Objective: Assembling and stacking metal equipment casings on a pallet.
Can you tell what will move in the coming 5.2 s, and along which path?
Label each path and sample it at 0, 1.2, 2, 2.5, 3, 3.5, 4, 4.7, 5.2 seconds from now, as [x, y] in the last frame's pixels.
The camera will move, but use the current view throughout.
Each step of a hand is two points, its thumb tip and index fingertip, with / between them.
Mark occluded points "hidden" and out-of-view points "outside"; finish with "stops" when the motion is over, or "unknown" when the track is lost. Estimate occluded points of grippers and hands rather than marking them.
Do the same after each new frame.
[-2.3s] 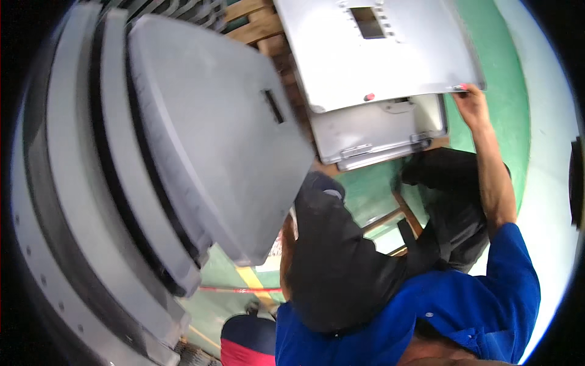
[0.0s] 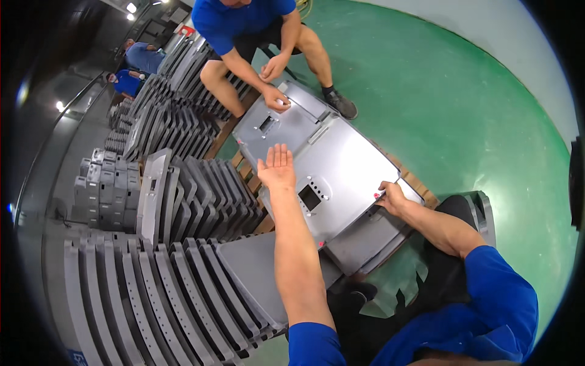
handful of small silver screws: hidden hidden [342, 230] [361, 223] [366, 223] stops
left hand: [257, 160]/[271, 147] [283, 124]/[293, 110] [340, 220]/[342, 215] [349, 218]/[352, 209] [352, 217]/[356, 207] stops
right hand: [379, 187]/[380, 184] [378, 191]/[378, 187] [379, 188]/[379, 186] [381, 185]/[378, 185] [378, 219]/[379, 216] [368, 227]/[372, 224] [358, 208]/[359, 206] [325, 125]/[323, 123] [323, 126]/[321, 126]

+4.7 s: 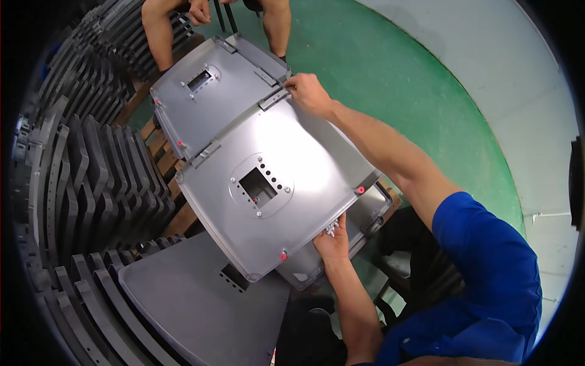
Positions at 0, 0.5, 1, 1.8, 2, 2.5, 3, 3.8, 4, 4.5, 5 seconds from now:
right hand: [290, 88]/[286, 85] [284, 91]/[279, 91] [285, 92]/[281, 92] [345, 237]/[341, 231] [345, 237]/[343, 232] [303, 128]/[297, 123] [279, 93]/[278, 94] [272, 99]/[275, 97] [278, 98]/[272, 91] [365, 198]/[363, 192] [342, 201]/[340, 191]

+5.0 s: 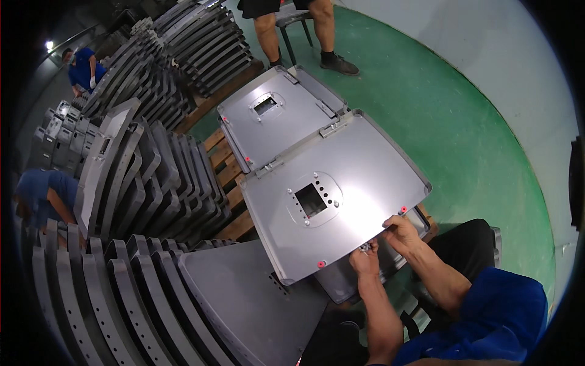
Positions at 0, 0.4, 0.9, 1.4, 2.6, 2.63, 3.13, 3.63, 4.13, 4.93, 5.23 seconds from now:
gray metal casing panel with square cutout and red caps: [333, 194] [308, 153] [281, 113] stops
handful of small silver screws: [366, 247] [368, 248] [362, 254] [360, 258] [373, 266] [368, 269] [372, 260] [380, 258] [379, 261] [373, 261] [375, 253]
left hand: [357, 238]/[365, 231] [357, 236]/[365, 243] [352, 244]/[360, 251] [352, 248]/[359, 257] [358, 256]/[365, 257] [360, 259]/[367, 258] [362, 251]/[373, 243] [369, 248]/[379, 242] [370, 250]/[378, 247] [362, 253]/[369, 252] [363, 247]/[370, 247]
right hand: [388, 220]/[386, 212] [358, 171]/[358, 169] [314, 115]/[316, 113] [309, 112]/[311, 110] [423, 203]/[431, 197] [425, 209]/[432, 203] [390, 258]/[386, 247] [392, 254]/[396, 247] [405, 246]/[404, 245] [384, 262]/[382, 254] [388, 254]/[387, 247]

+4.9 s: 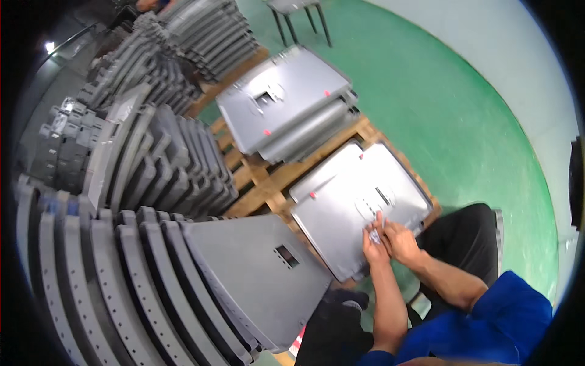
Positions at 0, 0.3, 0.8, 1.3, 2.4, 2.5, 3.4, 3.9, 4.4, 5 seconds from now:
handful of small silver screws: [375, 237] [377, 230] [379, 229] [369, 246] [372, 250] [373, 251] [374, 246] [379, 245] [376, 252] [372, 252]
left hand: [364, 229]/[371, 228] [365, 224]/[371, 224] [369, 221]/[377, 223] [356, 239]/[363, 242] [361, 244]/[366, 246] [361, 244]/[366, 246] [362, 240]/[371, 230] [371, 236]/[381, 229] [366, 245]/[372, 245] [362, 246]/[368, 246]
right hand: [385, 238]/[384, 231] [389, 229]/[388, 222] [393, 241]/[388, 234] [415, 216]/[413, 214] [418, 219]/[416, 217] [418, 219]/[416, 217] [395, 238]/[392, 231] [387, 248]/[383, 241] [417, 225]/[417, 221] [414, 223]/[414, 220]

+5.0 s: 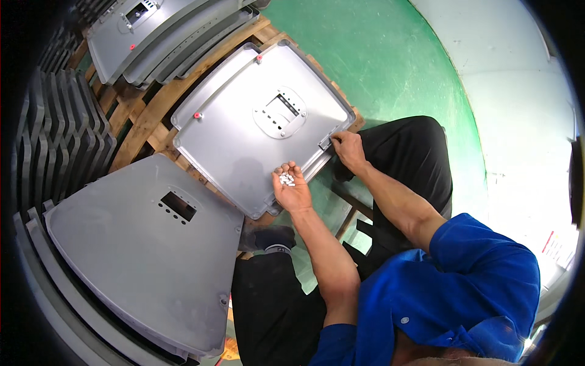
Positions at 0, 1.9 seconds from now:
handful of small silver screws: [287, 179] [298, 189]
left hand: [272, 172]/[280, 173] [283, 181]/[294, 179]
right hand: [334, 139]/[333, 135] [310, 190]/[309, 181]

